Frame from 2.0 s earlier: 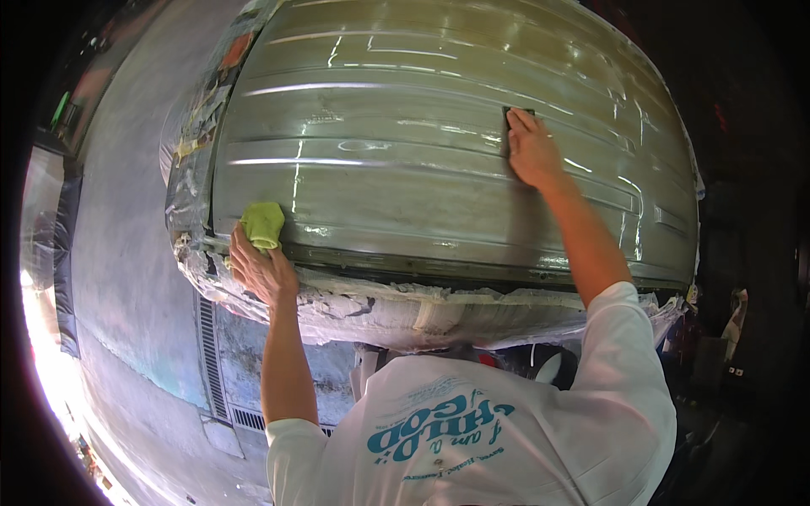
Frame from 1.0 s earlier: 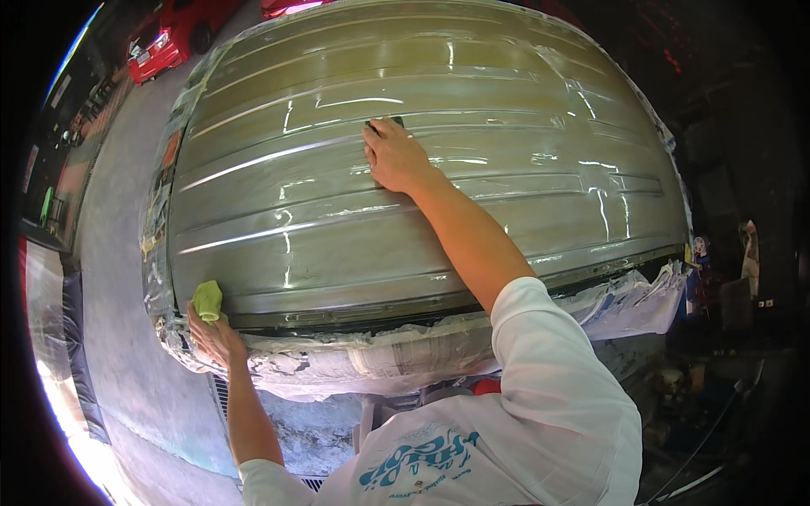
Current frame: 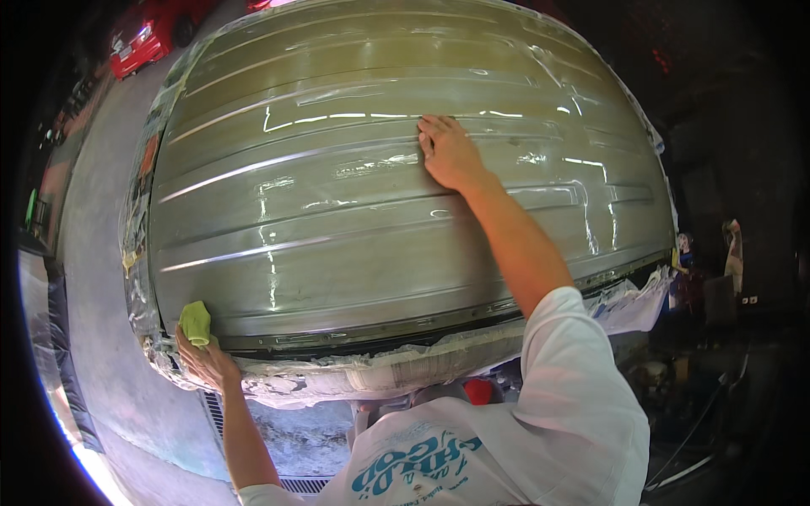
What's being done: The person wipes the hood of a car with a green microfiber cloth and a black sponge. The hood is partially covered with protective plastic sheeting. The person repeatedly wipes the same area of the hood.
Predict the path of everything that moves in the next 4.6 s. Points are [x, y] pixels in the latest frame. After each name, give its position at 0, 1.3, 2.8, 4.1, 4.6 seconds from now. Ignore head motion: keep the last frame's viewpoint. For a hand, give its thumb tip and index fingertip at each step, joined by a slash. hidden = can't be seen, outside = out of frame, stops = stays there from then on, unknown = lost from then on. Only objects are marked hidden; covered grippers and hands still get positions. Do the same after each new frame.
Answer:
green microfiber cloth: [195, 323] [192, 326] [201, 321] [219, 323] [214, 325]
small black sponge: [430, 126] hidden hidden [313, 112] [241, 119]
left hand: [201, 332]/[175, 324] [194, 335]/[172, 327] [210, 334]/[181, 324] [236, 341]/[200, 323] [230, 343]/[194, 327]
right hand: [431, 137]/[429, 125] [442, 120]/[440, 119] [290, 145]/[292, 140] [314, 126]/[303, 114] [246, 141]/[236, 133]

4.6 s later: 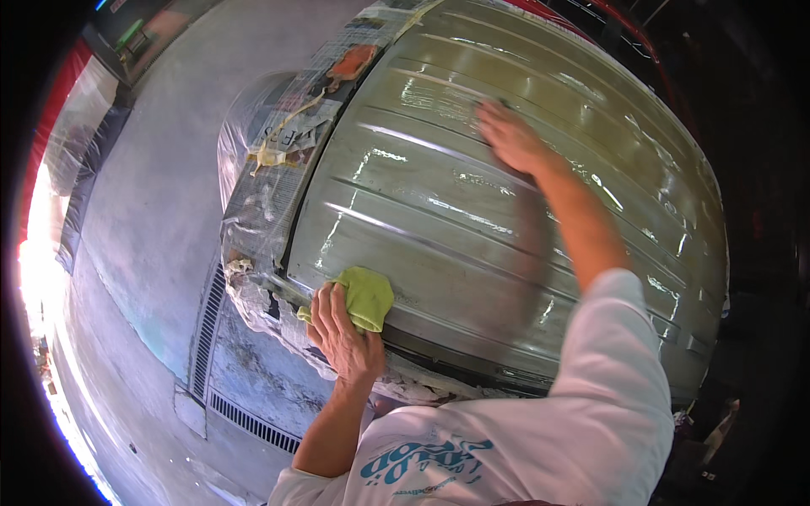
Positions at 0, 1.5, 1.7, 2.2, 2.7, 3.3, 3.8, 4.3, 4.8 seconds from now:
green microfiber cloth: [363, 297] [375, 302] [376, 299] [373, 299] [375, 295] [383, 302] [385, 296] [383, 291] [382, 287]
small black sponge: [494, 109] [389, 99] [387, 98] [371, 114] [360, 128] [391, 72] [388, 90] hidden hidden
left hand: [370, 324]/[336, 288] [384, 332]/[350, 290] [382, 328]/[350, 285] [383, 327]/[348, 286] [389, 328]/[355, 286] [391, 335]/[362, 293] [398, 329]/[366, 284] [398, 319]/[367, 280] [395, 313]/[362, 274]
right hand: [488, 134]/[478, 117] [387, 105]/[384, 104] [380, 101]/[380, 103] [354, 141]/[358, 120] [339, 152]/[348, 131] [375, 85]/[382, 72] [369, 108]/[374, 93] [380, 106]/[389, 92] [344, 150]/[354, 128]

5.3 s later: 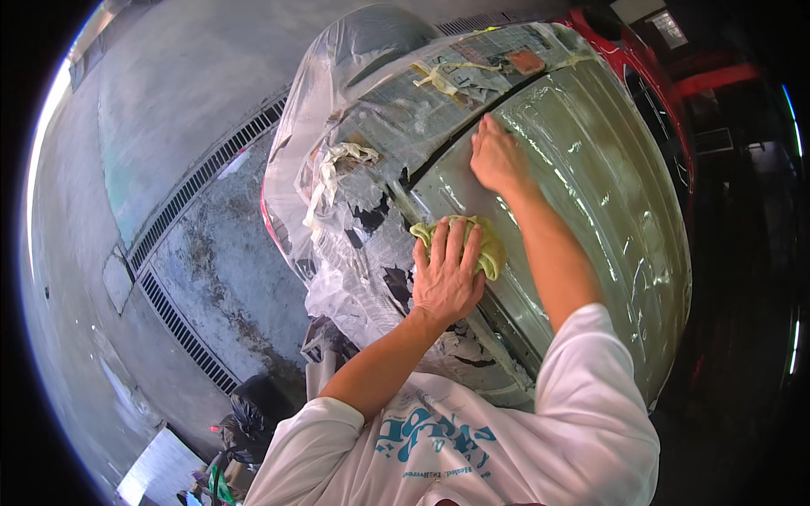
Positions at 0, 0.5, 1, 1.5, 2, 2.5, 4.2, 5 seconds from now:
green microfiber cloth: [478, 245] [484, 249] [465, 240] [455, 241] [460, 244] [462, 240] [446, 228] [438, 226]
small black sponge: hidden [530, 131] [597, 203] [616, 213] [549, 104] [585, 148] [646, 283] [645, 282]
left hand: [473, 275]/[474, 226] [476, 272]/[479, 224] [451, 264]/[456, 221] [448, 257]/[444, 219] [450, 267]/[452, 223] [464, 259]/[447, 218] [446, 244]/[432, 205] [439, 243]/[428, 203]
right hand: [476, 134]/[488, 117] [503, 131]/[515, 121] [576, 202]/[585, 193] [607, 213]/[607, 206] [532, 103]/[539, 105] [578, 151]/[577, 149] [640, 278]/[638, 276] [634, 295]/[634, 292]

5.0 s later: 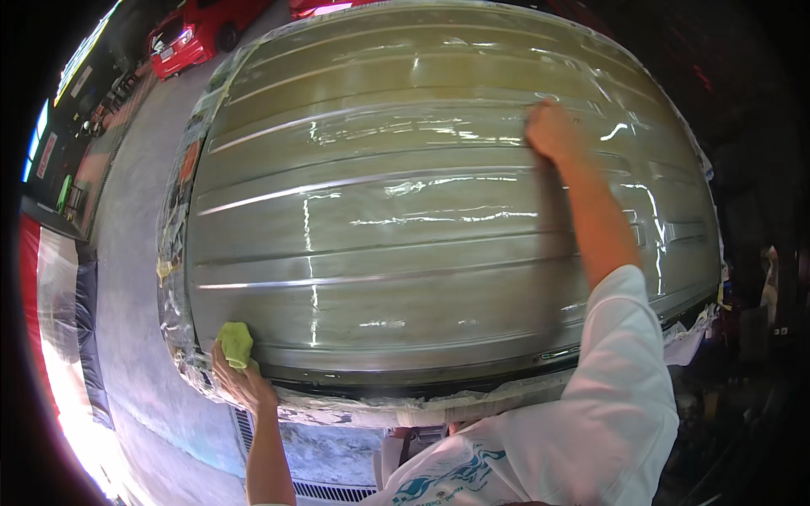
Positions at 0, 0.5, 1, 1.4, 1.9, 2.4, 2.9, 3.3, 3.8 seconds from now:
green microfiber cloth: [234, 343] [227, 337] [227, 333] [231, 332] [229, 334] [231, 329] [231, 336] [236, 327] [235, 328]
small black sponge: [513, 101] [515, 100] [480, 99] [538, 104] [597, 114] [611, 119] [472, 120] [469, 127] [523, 121]
left hand: [241, 353]/[216, 338] [228, 350]/[208, 337] [227, 344]/[208, 332] [232, 340]/[212, 328] [229, 343]/[208, 332] [233, 340]/[212, 329] [233, 346]/[212, 334] [239, 340]/[215, 326] [239, 338]/[215, 325]
right hand: [525, 126]/[524, 121] [505, 116]/[502, 111] [492, 113]/[490, 112] [560, 116]/[560, 120] [581, 125]/[581, 123] [599, 123]/[599, 120] [455, 141]/[468, 117] [474, 139]/[474, 135] [520, 141]/[523, 131]

